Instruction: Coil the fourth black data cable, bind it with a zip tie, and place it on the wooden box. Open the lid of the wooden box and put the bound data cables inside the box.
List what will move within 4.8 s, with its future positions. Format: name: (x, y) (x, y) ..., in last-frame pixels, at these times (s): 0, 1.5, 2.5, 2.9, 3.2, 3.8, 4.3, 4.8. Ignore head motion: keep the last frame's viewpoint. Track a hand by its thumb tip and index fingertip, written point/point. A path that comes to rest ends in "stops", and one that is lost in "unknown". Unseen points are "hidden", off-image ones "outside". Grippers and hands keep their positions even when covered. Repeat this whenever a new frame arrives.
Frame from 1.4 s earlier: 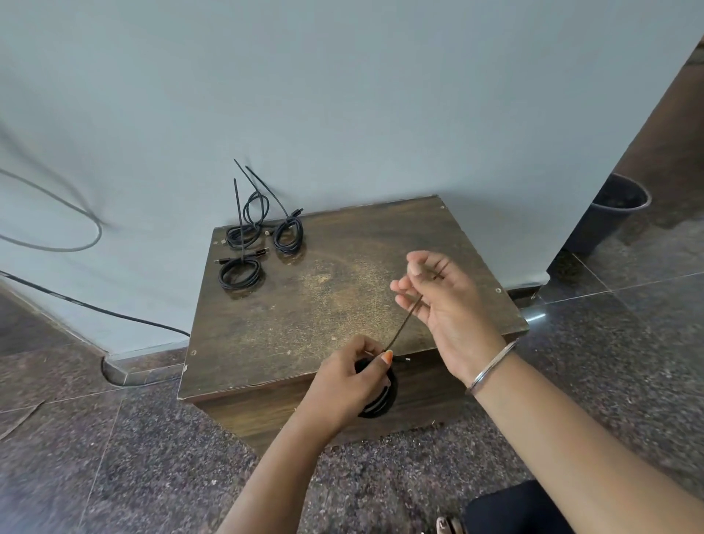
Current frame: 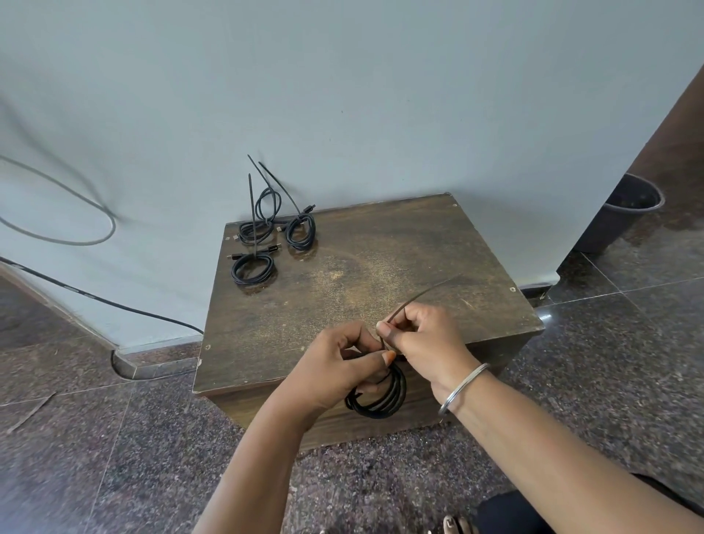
coiled black data cable: (376, 390) (356, 342) (324, 269) (315, 266) stops
wooden box door: (341, 414) (341, 414) (341, 414) (341, 414) (341, 414) (341, 414) (341, 414) (377, 425)
left hand: (391, 351)/(378, 355) (351, 314)/(348, 306) (312, 288)/(279, 277) (314, 290)/(286, 280) (316, 291)/(295, 279) (392, 346)/(395, 336) (438, 389)/(438, 333) (425, 400)/(433, 343)
right hand: (374, 322)/(383, 328) (367, 327)/(358, 318) (332, 268)/(334, 259) (318, 252)/(326, 253) (321, 255)/(328, 263) (397, 343)/(394, 336) (476, 355)/(537, 335) (505, 353)/(535, 323)

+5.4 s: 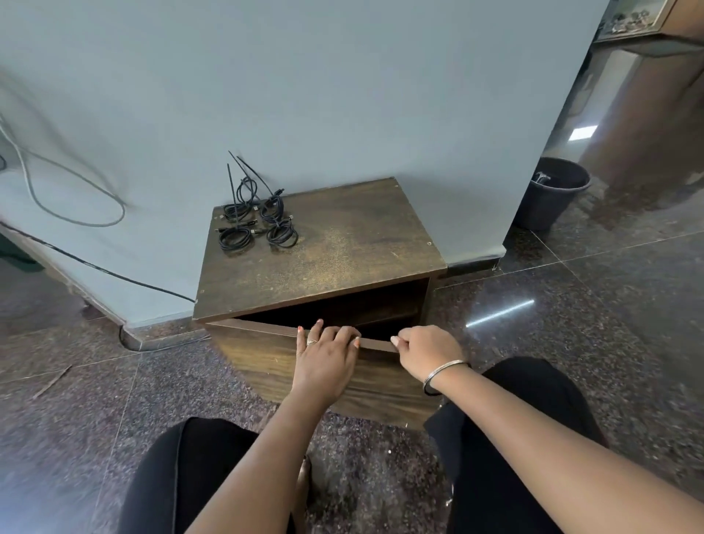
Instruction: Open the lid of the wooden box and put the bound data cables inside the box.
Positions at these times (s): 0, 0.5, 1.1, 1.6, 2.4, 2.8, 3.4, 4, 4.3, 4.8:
coiled black data cable: (282, 235) (282, 235) (282, 235) (282, 235) (282, 235) (282, 235) (282, 233) (300, 259) (312, 277) (358, 320)
coiled black data cable: (235, 238) (235, 238) (235, 238) (235, 238) (235, 238) (235, 238) (239, 238) (258, 275) (271, 294) (313, 331)
wooden box door: (328, 377) (329, 433) (307, 462) (311, 451) (272, 404) stops
left hand: (355, 333)/(358, 330) (321, 377)/(313, 367) (300, 409)/(300, 375) (294, 397)/(299, 372) (312, 336)/(295, 312) (278, 271)/(266, 250) (243, 244)/(240, 233) (247, 300)/(256, 267) (267, 315)/(274, 294) (310, 365)/(322, 343)
right hand: (395, 329)/(402, 345) (344, 429)/(326, 396) (310, 480)/(292, 434) (311, 432)/(304, 413) (324, 332)/(323, 317) (300, 262)/(308, 232) (281, 243)/(277, 234) (309, 285)/(305, 280) (330, 310)/(322, 301) (364, 358)/(360, 341)

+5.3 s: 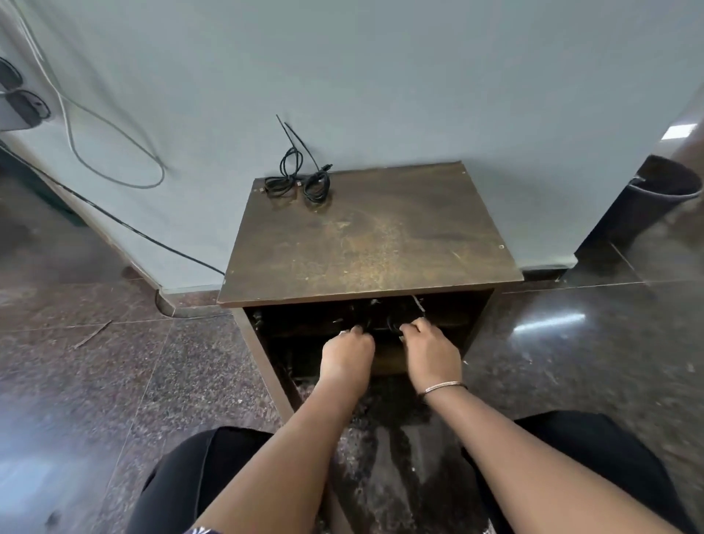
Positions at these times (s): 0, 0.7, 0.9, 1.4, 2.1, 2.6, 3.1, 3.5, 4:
coiled black data cable: (317, 186) (317, 186) (317, 186) (317, 186) (317, 186) (318, 185) (321, 204) (346, 263) (389, 345)
looped black data cable: (283, 179) (283, 179) (283, 179) (283, 179) (283, 179) (283, 177) (284, 204) (300, 257) (346, 334)
left hand: (352, 351)/(361, 340) (366, 338)/(350, 323) (365, 333)/(352, 314) (373, 316)/(364, 321) (292, 237)/(296, 206) (288, 208)/(282, 170) (276, 225)/(287, 226) (303, 294)/(314, 272) (362, 386)/(371, 364)
right hand: (408, 332)/(403, 324) (404, 319)/(397, 317) (402, 322)/(394, 308) (401, 324)/(386, 306) (354, 226)/(337, 214) (310, 205)/(309, 169) (323, 209)/(314, 206) (344, 273)/(336, 265) (392, 369)/(380, 351)

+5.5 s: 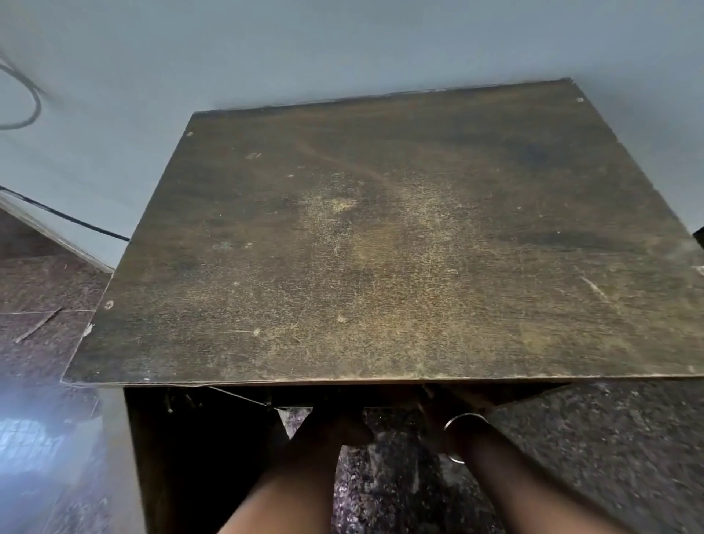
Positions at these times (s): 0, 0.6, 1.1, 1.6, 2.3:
wooden box door: (165, 468) (165, 468) (165, 468) outside (377, 423)

